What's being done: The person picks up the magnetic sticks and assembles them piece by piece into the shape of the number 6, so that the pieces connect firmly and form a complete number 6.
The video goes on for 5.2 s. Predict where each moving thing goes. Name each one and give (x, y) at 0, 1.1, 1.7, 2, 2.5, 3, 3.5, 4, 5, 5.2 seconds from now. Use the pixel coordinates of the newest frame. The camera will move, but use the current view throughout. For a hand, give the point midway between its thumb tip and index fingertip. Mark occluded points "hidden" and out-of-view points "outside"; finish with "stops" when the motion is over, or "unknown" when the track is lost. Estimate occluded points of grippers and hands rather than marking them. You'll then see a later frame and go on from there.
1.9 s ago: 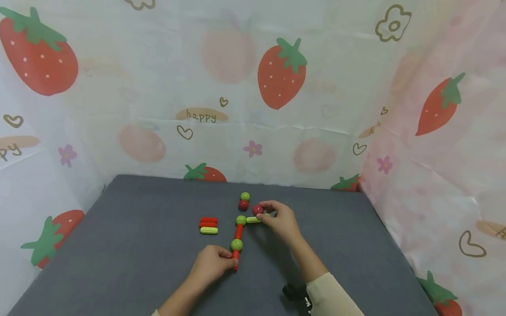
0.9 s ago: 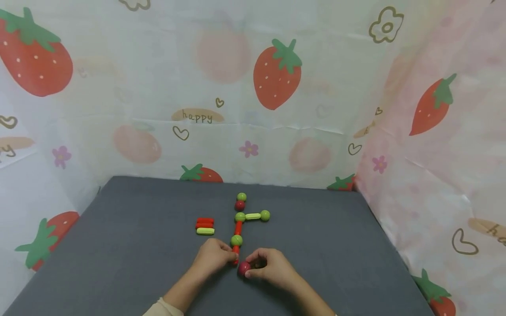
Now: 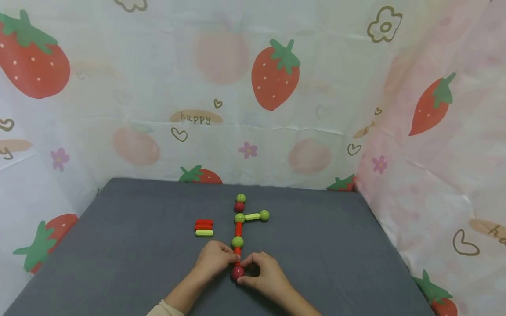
yellow-green magnetic stick: (204, 233) (204, 233) (204, 232) (205, 232) (205, 233) (205, 233) (205, 235) (205, 238) (217, 275) (220, 282)
left hand: (236, 252) (233, 252) (215, 233) (207, 228) (204, 228) (203, 229) (203, 231) (203, 234) (216, 267) (219, 272)

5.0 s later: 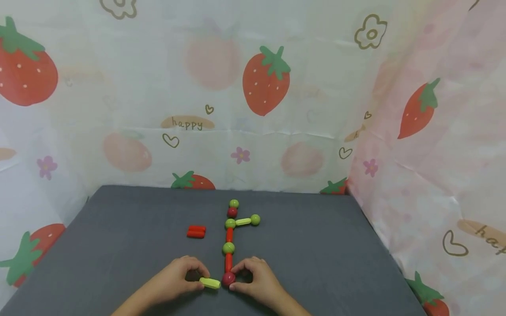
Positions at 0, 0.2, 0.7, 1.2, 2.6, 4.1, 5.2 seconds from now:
yellow-green magnetic stick: (210, 283) (213, 289) (222, 299) (229, 299) (232, 297) (232, 296) (246, 242)
left hand: (209, 274) (211, 280) (219, 289) (224, 292) (226, 272) stops
right hand: (229, 271) (229, 271) (230, 270) (229, 270) (229, 268) (235, 288) (247, 238)

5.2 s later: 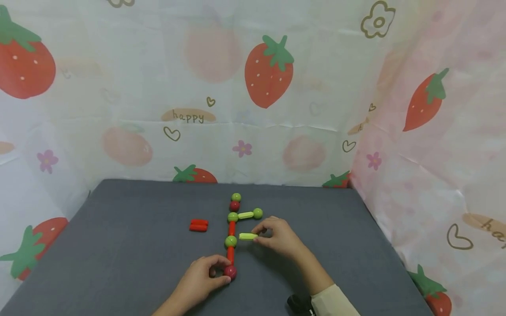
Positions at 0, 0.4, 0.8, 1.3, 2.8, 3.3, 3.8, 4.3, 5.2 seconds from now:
right hand: (250, 232) (249, 234) (247, 235) (248, 236) (224, 209) (212, 207) (204, 213) (203, 217) (206, 212)

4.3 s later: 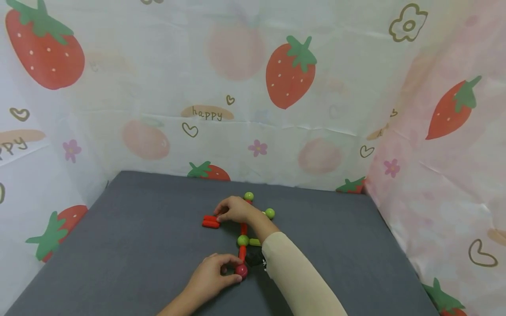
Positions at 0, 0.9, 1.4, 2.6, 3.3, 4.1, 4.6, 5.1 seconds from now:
red magnetic stick: (212, 219) (217, 213) (232, 218) (256, 256) (259, 271) stops
left hand: (242, 263) (241, 263) (242, 263) (242, 263) (243, 264) (242, 257) (252, 231) (255, 237)
right hand: (216, 214) (220, 209) (236, 215) (258, 249) (260, 262) stops

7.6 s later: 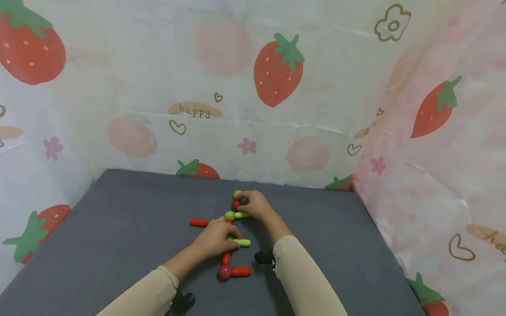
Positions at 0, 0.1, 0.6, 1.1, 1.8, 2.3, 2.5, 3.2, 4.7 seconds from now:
dark red magnetic ball: (236, 205) (237, 205) (240, 204) (250, 212) (260, 232) (257, 242) stops
left hand: (239, 237) (239, 238) (239, 237) (239, 237) (239, 236) (239, 236) (239, 236) (236, 227) (200, 218)
right hand: (235, 199) (234, 199) (237, 198) (247, 207) (256, 226) (254, 233) stops

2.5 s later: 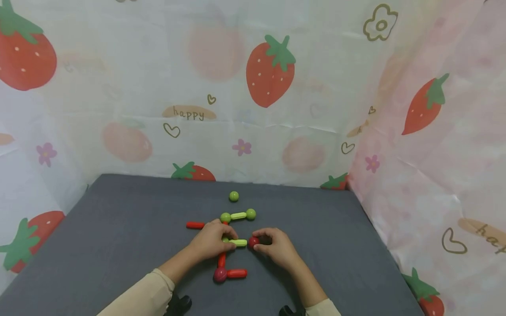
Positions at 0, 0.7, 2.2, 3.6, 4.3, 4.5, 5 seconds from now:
red magnetic stick: (195, 226) (195, 226) (195, 225) (232, 242) (243, 255) stops
left hand: (236, 237) (232, 228) (196, 220) (229, 238) (238, 249) stops

